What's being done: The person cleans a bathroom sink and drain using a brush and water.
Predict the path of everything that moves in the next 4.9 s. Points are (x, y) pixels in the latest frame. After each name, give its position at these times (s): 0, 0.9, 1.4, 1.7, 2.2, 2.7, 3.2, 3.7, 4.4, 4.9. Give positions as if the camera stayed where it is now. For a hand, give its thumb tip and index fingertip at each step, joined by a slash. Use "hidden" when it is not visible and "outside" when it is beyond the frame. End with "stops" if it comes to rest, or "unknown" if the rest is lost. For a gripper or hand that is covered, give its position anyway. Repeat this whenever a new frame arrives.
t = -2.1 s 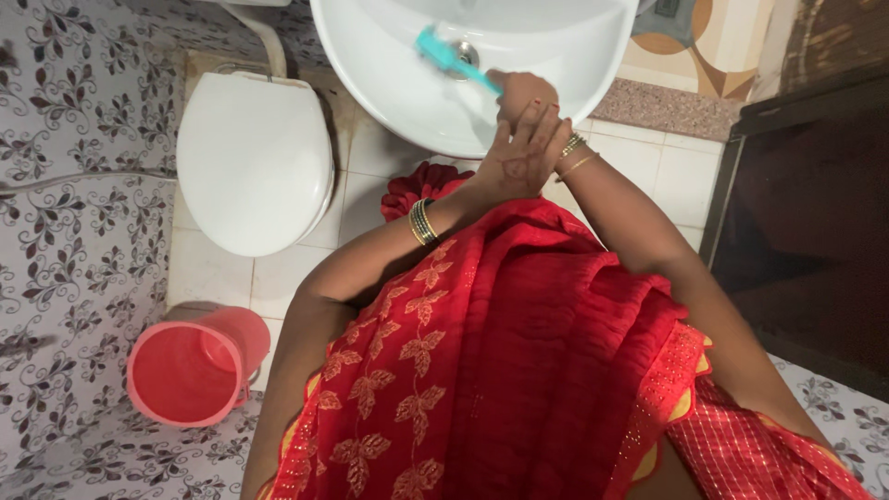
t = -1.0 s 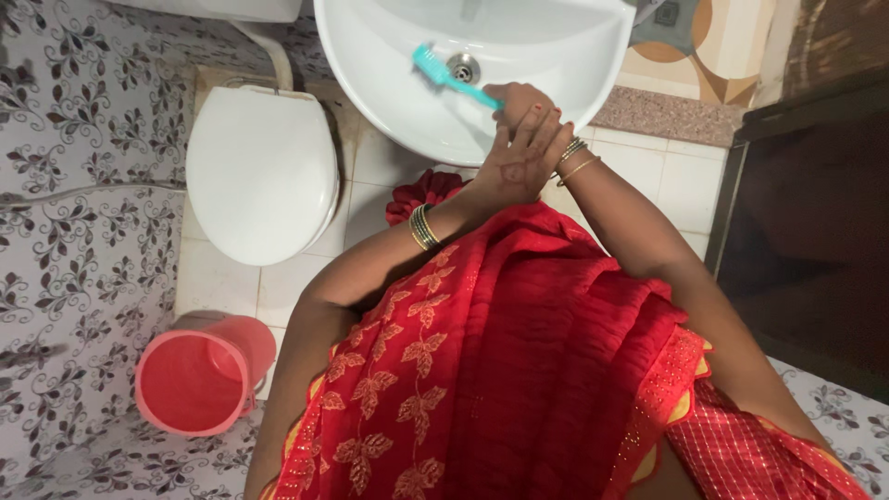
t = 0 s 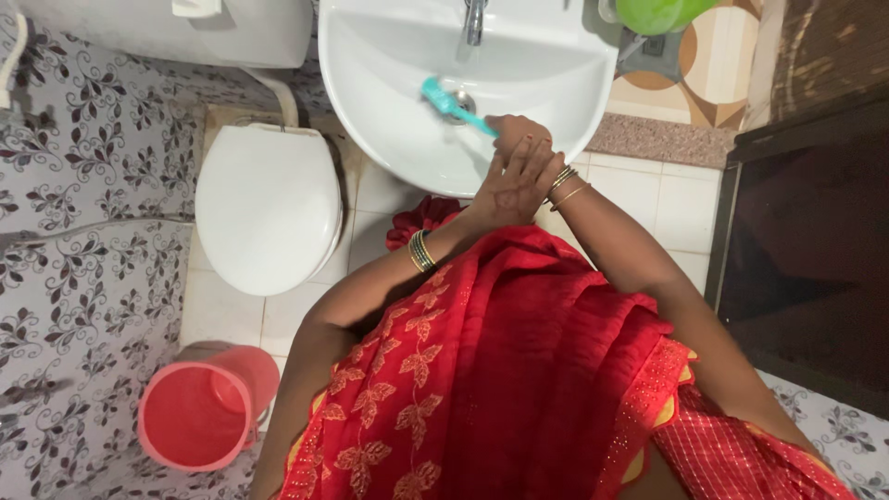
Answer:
turquoise scrub brush: (464, 114) (449, 122) (544, 116) (523, 156) (547, 140) (551, 130) (542, 134) (528, 145) (537, 125) (548, 119)
left hand: (540, 191)/(557, 153) (544, 211)/(566, 171) (565, 226)/(617, 200) (585, 224)/(635, 210) (541, 199)/(535, 124) (514, 199)/(495, 134) (512, 198)/(495, 138) (513, 200)/(493, 133) stops
right hand: (495, 147)/(485, 125) (481, 144)/(488, 140) (551, 136)/(559, 127) (545, 165)/(548, 159) (552, 159)/(561, 144) (554, 155)/(563, 140) (549, 159)/(557, 146) (545, 160)/(551, 146) (539, 154)/(554, 151) (552, 136)/(570, 130)

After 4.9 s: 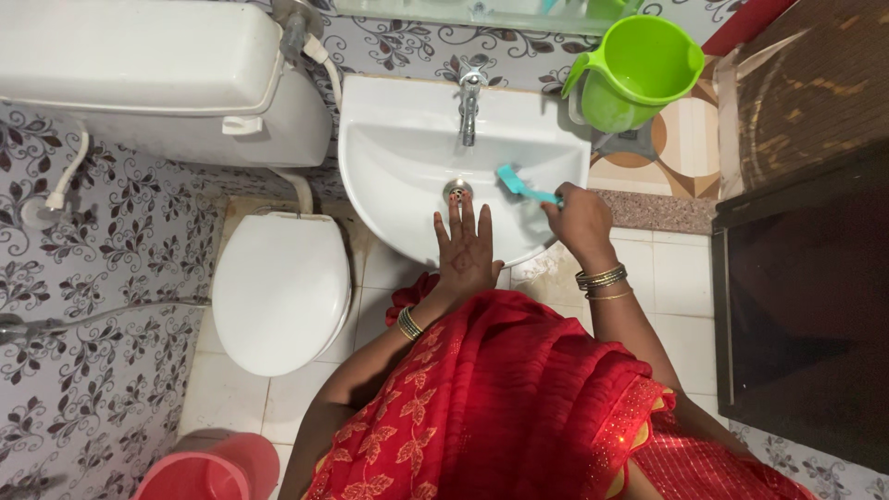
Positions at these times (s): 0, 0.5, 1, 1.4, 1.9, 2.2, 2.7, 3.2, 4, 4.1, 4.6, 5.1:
turquoise scrub brush: (532, 193) (537, 193) (531, 188) (464, 192) (424, 199) (453, 191) (421, 210) (471, 217) (500, 227) (526, 209) (530, 201) (533, 190)
right hand: (537, 207)/(553, 201) (550, 205)/(561, 203) (549, 194)/(559, 194) (488, 197)/(500, 200) (474, 206)/(475, 203) (477, 204)/(481, 201) (471, 228)/(468, 227) (494, 229)/(501, 237) (541, 216)/(533, 212) (554, 209)/(548, 203) (557, 202)/(551, 200) (558, 201)/(555, 199)

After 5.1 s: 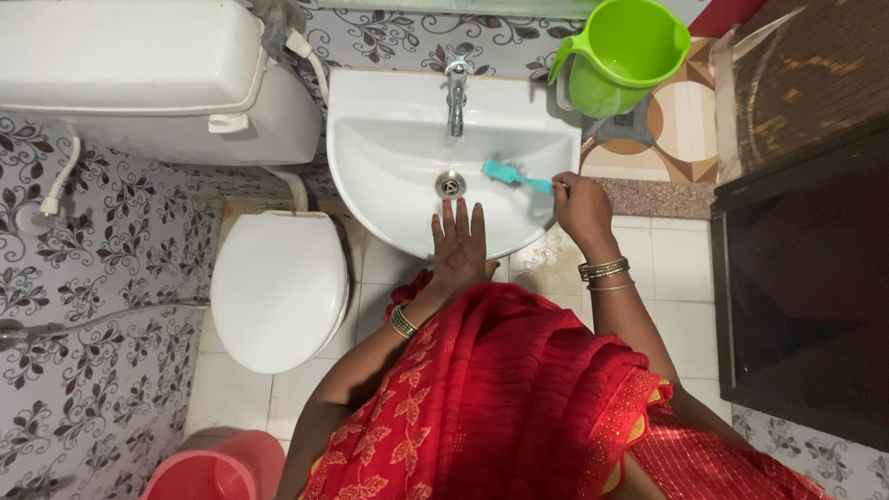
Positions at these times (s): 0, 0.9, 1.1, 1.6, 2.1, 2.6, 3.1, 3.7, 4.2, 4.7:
turquoise scrub brush: (526, 179) (515, 192) (493, 204) (488, 206) (474, 210) (443, 210) (434, 199) (447, 181) (441, 183) (442, 187)
right hand: (552, 189)/(549, 187) (546, 195)/(542, 190) (530, 204)/(526, 199) (525, 202)/(520, 199) (518, 205)/(511, 203) (494, 209)/(487, 207) (481, 206)/(476, 208) (480, 198)/(476, 200) (476, 200)/(472, 205) (476, 202)/(474, 208)

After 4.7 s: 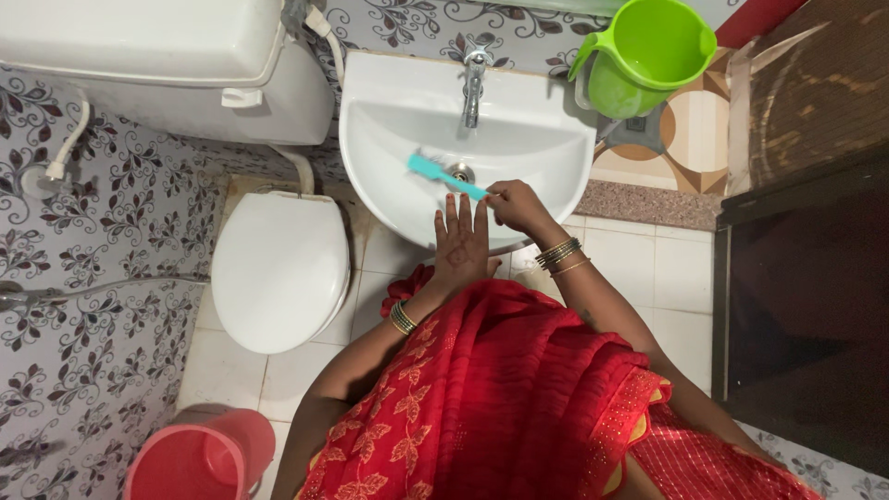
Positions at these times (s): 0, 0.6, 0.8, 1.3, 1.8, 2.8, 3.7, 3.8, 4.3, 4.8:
turquoise scrub brush: (453, 181) (413, 188) (463, 181) (471, 179) (466, 184) (453, 191) (473, 188) (452, 195) (448, 204) (445, 204)
right hand: (487, 198)/(484, 203) (478, 206)/(471, 214) (488, 205)/(489, 209) (493, 207)/(494, 212) (493, 208)/(494, 214) (491, 211)/(494, 218) (498, 214)/(499, 213) (492, 218)/(493, 219) stops

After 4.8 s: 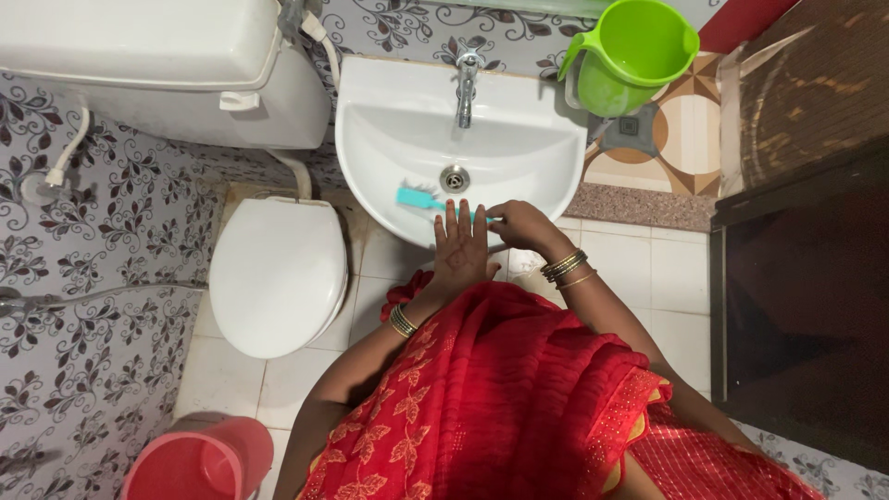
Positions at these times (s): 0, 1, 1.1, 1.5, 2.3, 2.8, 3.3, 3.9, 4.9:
turquoise scrub brush: (444, 207) (482, 213) (476, 218) (503, 212) (532, 186) (535, 184) (533, 184) (497, 216) (475, 220)
right hand: (492, 226)/(487, 216) (520, 220)/(520, 219) (526, 221)/(524, 223) (536, 216)/(538, 220) (555, 205)/(556, 205) (556, 203)/(559, 202) (553, 207)/(556, 208) (540, 216)/(533, 211) (527, 214)/(517, 214)

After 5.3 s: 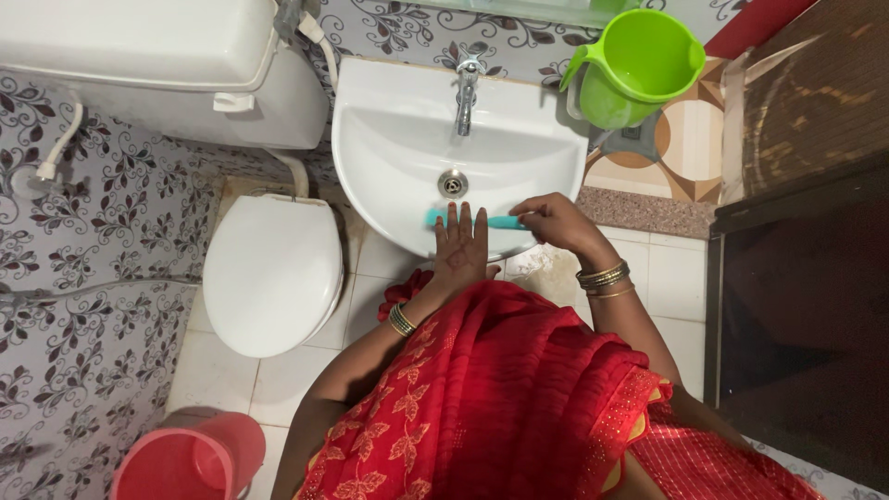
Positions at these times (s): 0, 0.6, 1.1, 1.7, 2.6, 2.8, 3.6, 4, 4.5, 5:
turquoise scrub brush: (478, 221) (452, 216) (429, 208) (431, 198) (430, 187) (420, 184) (426, 190) (440, 196) (434, 203) (435, 211)
left hand: (499, 271)/(480, 209) (497, 269)/(476, 206) (494, 266)/(472, 205) (492, 264)/(468, 204) stops
right hand: (522, 220)/(514, 217) (497, 222)/(488, 216) (483, 217)/(472, 211) (473, 213)/(463, 206) (468, 203)/(456, 195) (468, 203)/(457, 194) (468, 207)/(454, 200) (473, 211)/(462, 204) (474, 215)/(464, 210) (478, 222)/(468, 215)

